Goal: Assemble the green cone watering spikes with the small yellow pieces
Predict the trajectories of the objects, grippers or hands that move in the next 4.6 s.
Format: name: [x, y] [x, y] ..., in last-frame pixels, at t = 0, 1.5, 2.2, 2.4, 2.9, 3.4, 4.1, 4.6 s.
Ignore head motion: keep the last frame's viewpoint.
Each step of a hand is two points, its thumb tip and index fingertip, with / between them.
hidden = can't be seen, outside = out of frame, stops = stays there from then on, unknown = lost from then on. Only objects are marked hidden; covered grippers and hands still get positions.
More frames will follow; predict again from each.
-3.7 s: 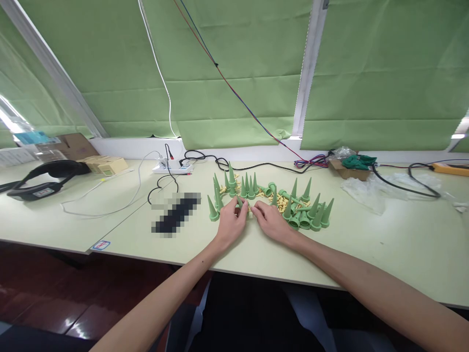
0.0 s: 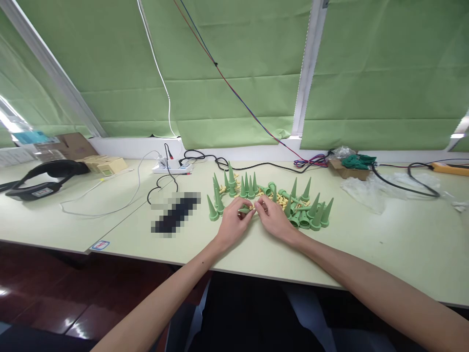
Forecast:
left hand: [253, 209]/[254, 208] [251, 211]/[252, 208] [251, 211]/[252, 208] [251, 212]/[252, 208] [252, 211]/[253, 210] [248, 210]/[250, 213] [248, 214]/[247, 219] [248, 214]/[246, 219]

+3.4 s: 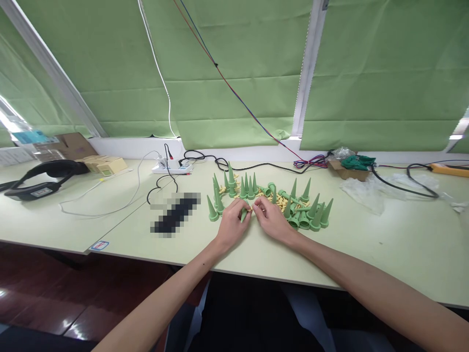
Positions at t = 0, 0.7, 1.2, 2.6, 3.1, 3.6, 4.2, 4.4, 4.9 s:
green cone watering spike: [245, 213] [245, 216] [245, 216] [246, 218] [242, 209] [241, 203] [206, 162] [208, 165] [213, 173]
small yellow piece: hidden hidden hidden hidden [250, 208] [247, 202] [212, 173] [213, 174] hidden
left hand: [248, 211]/[249, 214] [247, 214]/[246, 219] [248, 214]/[246, 220] [250, 217]/[250, 223] [250, 209]/[250, 209] [247, 206]/[246, 202] [212, 167]/[212, 164] [213, 171]/[212, 167] [218, 179]/[216, 178]
right hand: [254, 206]/[255, 210] [255, 209]/[256, 213] [255, 209]/[256, 214] [254, 206]/[262, 220] [255, 203]/[261, 219] [251, 206]/[257, 221] stops

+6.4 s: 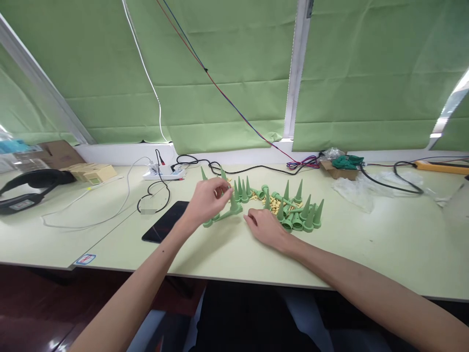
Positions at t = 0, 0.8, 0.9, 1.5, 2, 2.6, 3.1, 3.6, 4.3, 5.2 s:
green cone watering spike: [233, 203] [245, 211] [245, 211] [245, 211] [245, 211] [245, 211] [242, 213] [242, 211] [239, 211] [237, 213]
small yellow piece: hidden hidden hidden hidden hidden hidden [233, 205] [236, 210] [241, 214] [245, 213]
left hand: [232, 190]/[229, 195] [239, 195]/[239, 205] [234, 196]/[237, 199] [232, 204]/[236, 204] [228, 209]/[234, 209] [227, 207]/[234, 209] [232, 202]/[236, 202] [237, 213]/[236, 209] [237, 211]/[237, 210] [241, 210]/[241, 210]
right hand: [247, 215]/[250, 224] [245, 219]/[245, 214] [245, 219]/[246, 218] [246, 219]/[248, 221] [246, 220]/[249, 222] [246, 220]/[249, 222] [244, 222]/[243, 220] [241, 223]/[244, 217] [245, 214]/[242, 217] [247, 210]/[247, 216]

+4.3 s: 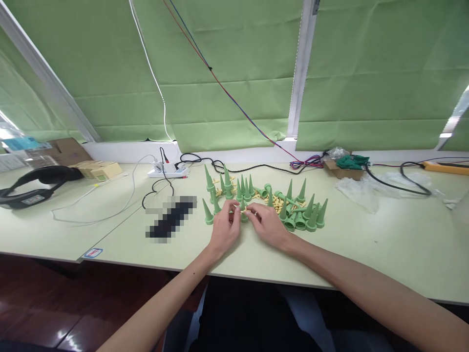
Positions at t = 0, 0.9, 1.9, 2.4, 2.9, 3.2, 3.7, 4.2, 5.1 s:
right hand: [248, 211]/[245, 214] [250, 208]/[250, 214] [250, 209]/[251, 217] [250, 209]/[255, 219] [247, 212]/[242, 212] [248, 212]/[247, 219] [249, 209]/[253, 224] [245, 212]/[245, 210] [249, 208]/[256, 219]

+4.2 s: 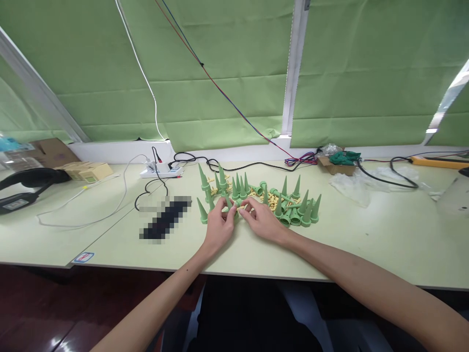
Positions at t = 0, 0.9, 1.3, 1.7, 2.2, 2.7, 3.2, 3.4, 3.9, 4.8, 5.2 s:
green cone watering spike: [231, 205] [236, 207] [234, 206] [236, 209] [238, 210] [244, 215] [242, 206] [238, 204] [241, 209] [240, 204] [241, 214]
left hand: [237, 207]/[233, 210] [241, 211]/[238, 213] [241, 210]/[236, 213] [239, 211]/[243, 211] [231, 203]/[233, 219] [241, 207]/[240, 212] [238, 207]/[238, 208] [230, 202]/[238, 220] [237, 208]/[238, 223] [236, 205]/[238, 216] [239, 206]/[239, 221]
right hand: [240, 210]/[240, 209] [244, 207]/[251, 217] [243, 206]/[249, 218] [245, 205]/[252, 218] [247, 200]/[250, 212] [248, 199]/[252, 212] [251, 196]/[253, 211] [248, 200]/[250, 212] [246, 202]/[252, 214] [251, 196]/[254, 210] [246, 202]/[252, 214]

